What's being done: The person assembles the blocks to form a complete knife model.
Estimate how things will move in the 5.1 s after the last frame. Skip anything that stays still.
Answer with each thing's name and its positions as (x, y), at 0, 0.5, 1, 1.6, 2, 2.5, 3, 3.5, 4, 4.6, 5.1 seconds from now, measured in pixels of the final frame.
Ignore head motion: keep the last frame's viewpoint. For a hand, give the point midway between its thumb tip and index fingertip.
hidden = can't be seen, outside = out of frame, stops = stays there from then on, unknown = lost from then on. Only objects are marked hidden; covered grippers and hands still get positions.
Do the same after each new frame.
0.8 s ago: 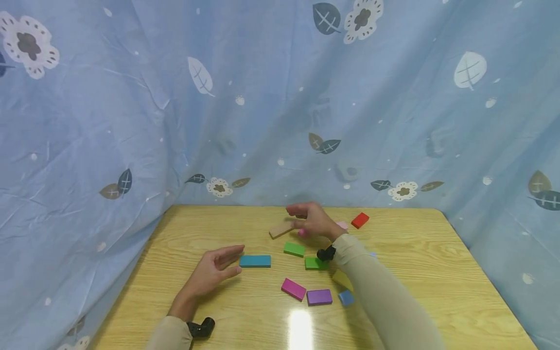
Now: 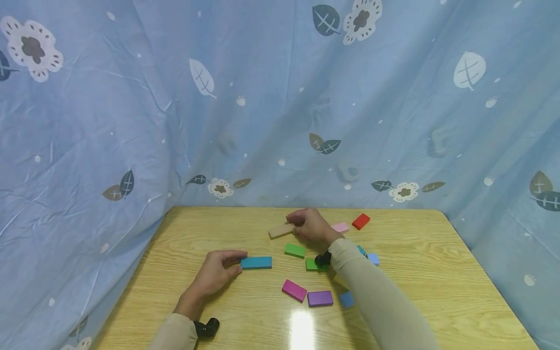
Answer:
long blue block: (256, 262) (256, 262) (235, 251) (232, 254) (242, 260) (245, 266) stops
long tan wooden block: (282, 231) (283, 231) (277, 241) (273, 264) (288, 266) (292, 268) (281, 268) (277, 268) stops
left hand: (246, 264) (245, 264) (222, 254) (219, 256) (230, 261) (233, 267) stops
right hand: (291, 225) (292, 228) (289, 240) (285, 264) (299, 267) (302, 270) (292, 270) (286, 270) (285, 270) (287, 268) (309, 261)

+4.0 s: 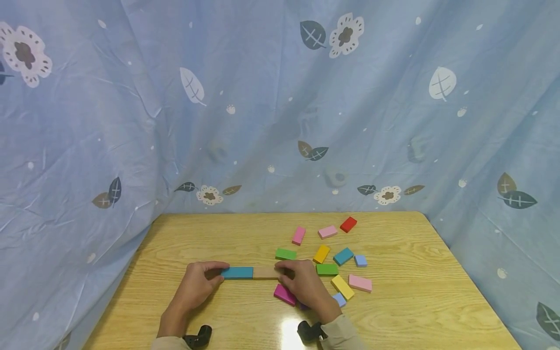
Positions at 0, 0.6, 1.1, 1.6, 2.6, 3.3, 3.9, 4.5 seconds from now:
green block: (286, 255) (286, 255) (286, 255) (286, 255) (286, 255) (297, 258) (301, 264) (299, 272)
right hand: (277, 274) (279, 272) (300, 264) (301, 258) (292, 257) (305, 258) (308, 266) (306, 273)

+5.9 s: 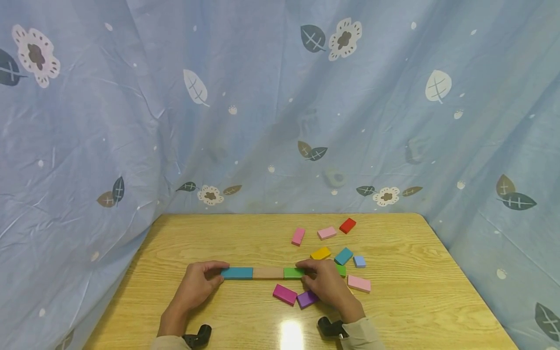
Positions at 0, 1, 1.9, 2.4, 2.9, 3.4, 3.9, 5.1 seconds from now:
green block: (340, 270) (340, 270) (340, 270) (337, 267) (334, 265) (323, 267) (316, 272) (315, 273)
right hand: (300, 274) (335, 270) (347, 268) (344, 268) (343, 266) (331, 266) (324, 272) (322, 274)

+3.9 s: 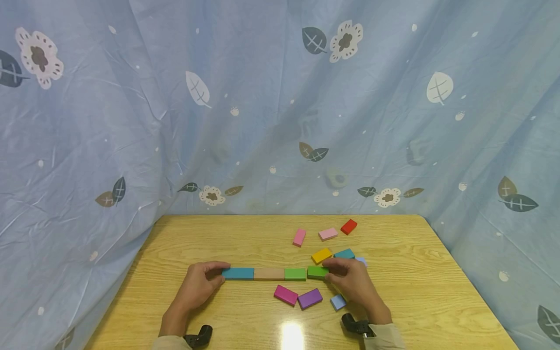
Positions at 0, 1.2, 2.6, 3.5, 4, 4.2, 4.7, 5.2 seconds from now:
light pink block: (360, 284) (360, 284) (360, 284) (360, 283) (355, 275) (350, 272) (342, 271) (339, 271)
right hand: (325, 273) (323, 276) (367, 282) (368, 284) (363, 275) (358, 272) (349, 272) (346, 272)

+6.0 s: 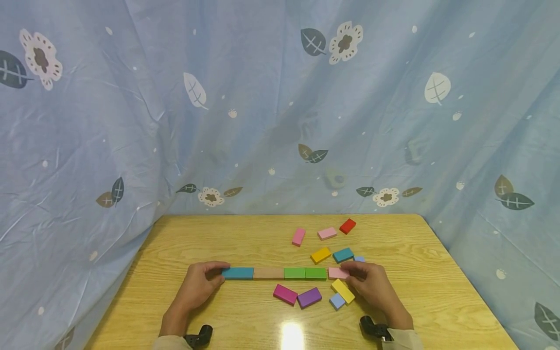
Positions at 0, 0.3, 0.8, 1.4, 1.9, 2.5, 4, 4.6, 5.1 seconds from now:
right hand: (345, 275) (343, 276) (342, 276) (341, 275) (341, 275) (318, 291) (306, 303) (323, 295) (317, 293)

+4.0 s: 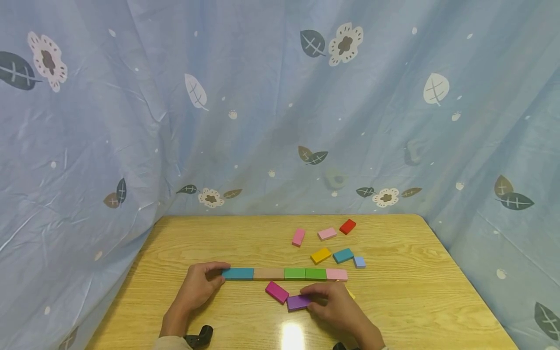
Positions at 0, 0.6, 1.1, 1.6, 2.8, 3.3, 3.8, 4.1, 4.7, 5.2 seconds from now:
purple block: (299, 302) (317, 293) (311, 291) (305, 294) (301, 287) stops
magenta block: (277, 293) (277, 293) (277, 293) (277, 293) (277, 293) (277, 293) (277, 293) (277, 293) (282, 302) (288, 308)
right hand: (306, 303) (323, 295) (318, 293) (312, 296) (305, 292) (303, 289) (300, 292) (286, 305) (289, 316) (303, 311)

